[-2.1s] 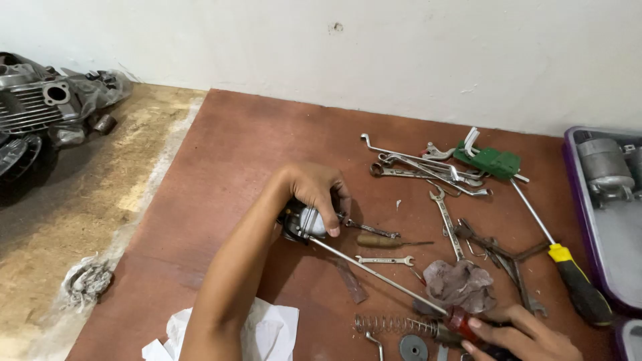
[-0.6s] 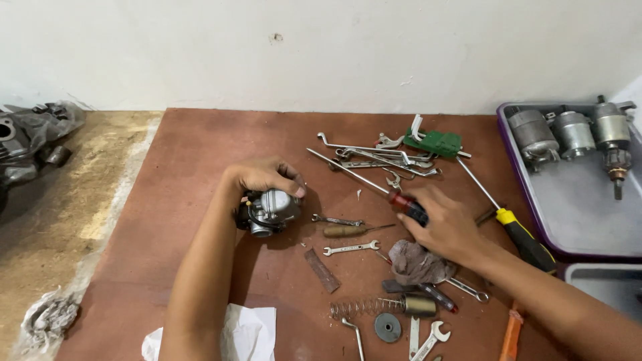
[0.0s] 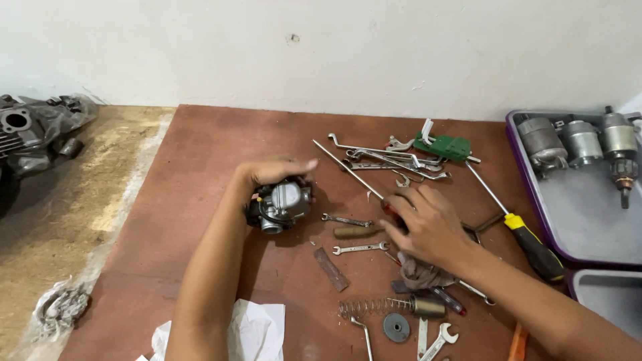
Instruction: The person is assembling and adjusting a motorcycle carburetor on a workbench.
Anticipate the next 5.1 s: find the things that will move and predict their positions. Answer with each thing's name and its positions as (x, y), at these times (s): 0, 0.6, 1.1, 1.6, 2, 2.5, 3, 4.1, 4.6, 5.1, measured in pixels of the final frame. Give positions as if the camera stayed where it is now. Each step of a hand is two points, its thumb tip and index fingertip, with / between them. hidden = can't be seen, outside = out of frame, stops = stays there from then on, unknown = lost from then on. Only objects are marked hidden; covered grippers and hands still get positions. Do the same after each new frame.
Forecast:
silver metal carburetor: (281, 205) (280, 210) (294, 196) (314, 198) (318, 184) (313, 177) (307, 173) (300, 176) (296, 178) (295, 180)
long screwdriver with red and black handle: (373, 191) (313, 150) stops
left hand: (321, 169)/(314, 189) (299, 129)/(325, 164) (265, 90)/(318, 108) (261, 83)/(309, 101) (269, 92)/(302, 109) (309, 129)/(316, 136) (302, 128)/(309, 131) (303, 137)/(315, 138) (302, 144)/(309, 143) (292, 135)/(299, 142)
right hand: (383, 219)/(388, 198) (295, 227)/(293, 187) (310, 205)/(306, 170) (323, 193)/(316, 165) (320, 186)/(319, 157) (309, 185)/(312, 154) (310, 181)/(317, 145) (324, 183)/(318, 161) (324, 197)/(318, 178) (322, 205)/(324, 184)

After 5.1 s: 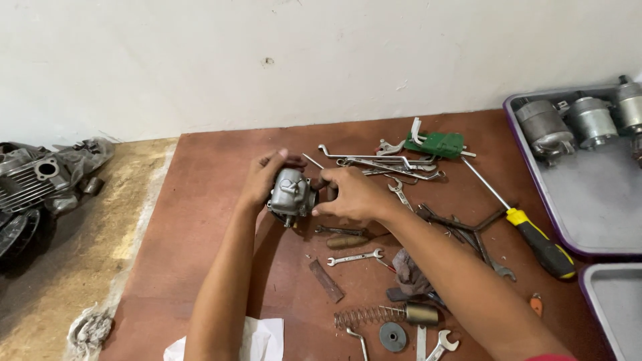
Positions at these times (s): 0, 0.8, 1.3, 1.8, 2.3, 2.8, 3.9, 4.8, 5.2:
silver metal carburetor: (292, 195) (293, 191) (295, 190) (295, 189) (300, 190) (300, 191) (307, 191) stops
left hand: (287, 150)/(297, 155) (228, 153)/(270, 151) (240, 158)/(269, 154) (249, 160)/(279, 155) (265, 161)/(290, 159) (263, 160)/(290, 160) (267, 158)/(293, 158) stops
right hand: (319, 217)/(321, 196) (321, 208)/(317, 181) (325, 199)/(311, 176) (302, 214)/(298, 151) (320, 209)/(302, 160) (315, 218)/(299, 160) (335, 186)/(327, 146) (372, 206)/(371, 188) (296, 198)/(293, 157)

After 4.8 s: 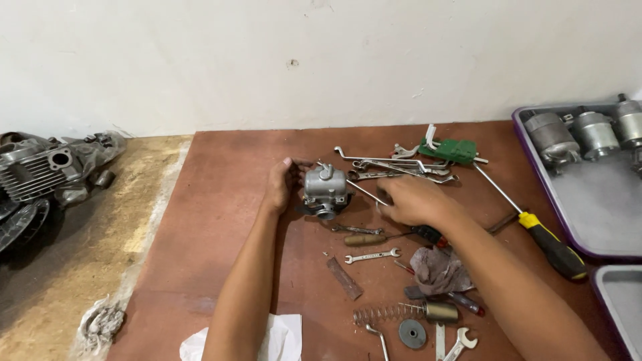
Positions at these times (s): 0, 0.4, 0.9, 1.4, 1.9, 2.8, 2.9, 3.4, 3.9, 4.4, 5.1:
silver metal carburetor: (325, 191) (323, 189) (332, 180) (334, 181) (335, 181) (336, 191) (339, 190) (346, 193) (344, 192) (344, 190) (326, 203)
right hand: (387, 210)/(385, 193) (318, 198)/(316, 158) (335, 165)/(324, 148) (336, 164)/(325, 149) (340, 166)/(328, 150) (342, 198)/(332, 173) (351, 194)/(337, 171) (368, 198)/(336, 167) (374, 189)/(332, 167) (369, 192)/(334, 162) (342, 217)/(321, 184)

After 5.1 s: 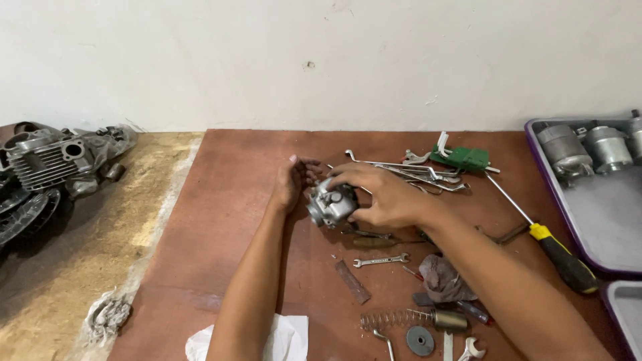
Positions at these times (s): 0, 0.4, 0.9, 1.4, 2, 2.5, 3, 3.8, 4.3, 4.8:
silver metal carburetor: (333, 205) (318, 201) (319, 205) (321, 198) (319, 195) (311, 197) (315, 192) (315, 197) (313, 207) (314, 203)
long screwdriver with red and black handle: (421, 234) (421, 234) (421, 234) (421, 234) (421, 234) (421, 234) (421, 234) (421, 234) (421, 234) (395, 205)
left hand: (291, 156)/(318, 161) (269, 150)/(308, 153) (272, 148)/(312, 153) (271, 148)/(311, 152) (269, 148)/(311, 151) (263, 149)/(307, 150) (281, 146)/(318, 154) (296, 156)/(318, 166) (314, 170)/(318, 173) (310, 164)/(312, 167)
right hand: (350, 219)/(330, 185) (346, 210)/(318, 181) (351, 216)/(321, 192) (352, 206)/(324, 177) (336, 217)/(324, 175) (337, 207)/(313, 176) (328, 208)/(313, 205) (326, 224)/(314, 219) (334, 232)/(313, 238) (407, 219)/(415, 198)

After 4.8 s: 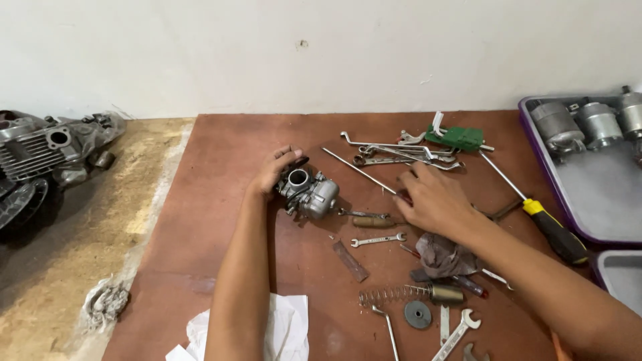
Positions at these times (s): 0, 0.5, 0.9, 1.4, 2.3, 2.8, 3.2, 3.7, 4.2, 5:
long screwdriver with red and black handle: (386, 189) (409, 184) (475, 215) (475, 251) (444, 246) (447, 251) (447, 253) (455, 259) (463, 252) (424, 240)
left hand: (301, 151)/(303, 154) (306, 153)/(302, 159) (297, 156)/(299, 160) (301, 155)/(304, 158) (302, 157)/(306, 159) (304, 157)/(308, 158) (304, 157)/(308, 159) (300, 160)/(304, 157) (297, 170)/(305, 162) (291, 163)/(299, 158)
right hand: (399, 203)/(407, 183) (417, 203)/(423, 187) (479, 232)/(475, 211) (484, 282)/(476, 244) (468, 280)/(457, 247) (466, 286)/(455, 251) (480, 283)/(452, 256) (464, 276)/(442, 251) (467, 273)/(432, 251) (452, 279)/(424, 250)

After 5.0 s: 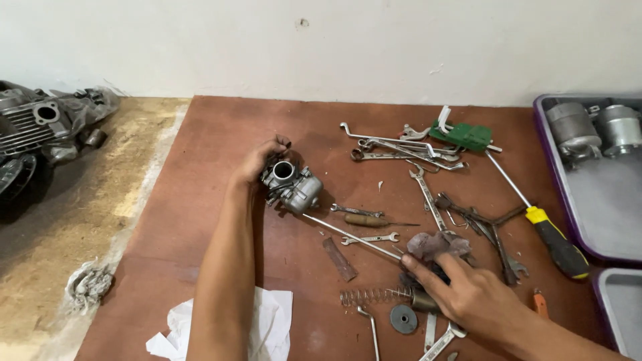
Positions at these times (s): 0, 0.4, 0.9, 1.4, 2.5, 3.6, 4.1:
long screwdriver with red and black handle: (386, 252) (385, 252) (391, 243) (393, 244) (396, 239) (410, 205) (412, 200)
left hand: (280, 149)/(290, 145) (282, 151)/(294, 142) (260, 154)/(272, 158) (267, 164)/(274, 161) (265, 161)/(272, 156) (272, 168)/(275, 163) (274, 172)/(274, 166)
right hand: (436, 283)/(407, 251) (429, 285)/(409, 253) (433, 270)/(416, 240) (432, 266)/(420, 237) (438, 259)/(420, 231) (455, 228)/(443, 201) (459, 215)/(448, 198)

